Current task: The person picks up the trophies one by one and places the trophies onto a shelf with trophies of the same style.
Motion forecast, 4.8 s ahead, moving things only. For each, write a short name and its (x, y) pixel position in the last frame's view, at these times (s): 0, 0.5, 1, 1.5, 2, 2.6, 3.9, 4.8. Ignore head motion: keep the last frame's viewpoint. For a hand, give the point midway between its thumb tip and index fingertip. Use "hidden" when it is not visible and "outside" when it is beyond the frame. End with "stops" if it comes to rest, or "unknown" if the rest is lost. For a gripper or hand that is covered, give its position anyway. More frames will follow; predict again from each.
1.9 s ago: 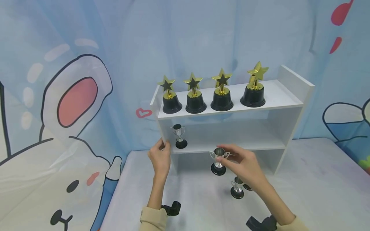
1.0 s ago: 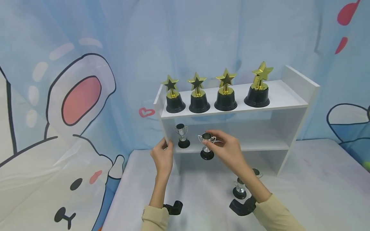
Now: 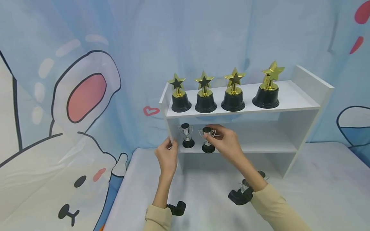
right hand: (214, 131) (214, 128) (217, 130) (231, 136) (243, 155) (247, 176) (252, 180) (253, 183)

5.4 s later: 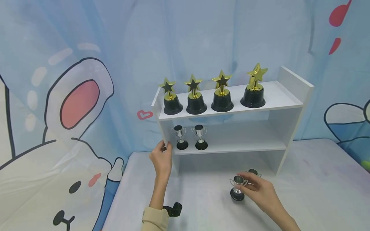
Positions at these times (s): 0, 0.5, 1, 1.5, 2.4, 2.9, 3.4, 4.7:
small silver cup trophy with black base: (238, 188) (234, 184) (232, 177) (230, 164) (224, 144) (222, 140) stops
right hand: (245, 179) (242, 174) (239, 167) (240, 154) (231, 134) (229, 131) (228, 129) (245, 143)

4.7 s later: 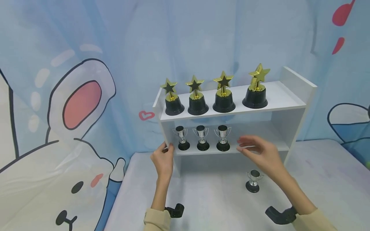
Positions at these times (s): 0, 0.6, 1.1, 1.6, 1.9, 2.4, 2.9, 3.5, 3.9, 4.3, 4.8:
small silver cup trophy with black base: (253, 181) (253, 181) (253, 181) (253, 181) (252, 181) (252, 182) (252, 181) (251, 177) (250, 171) (249, 162) (247, 146)
right hand: (247, 144) (257, 166) (259, 170) (259, 172) (259, 172) (259, 172) (259, 172) (258, 167) (257, 163) (257, 154) (255, 136)

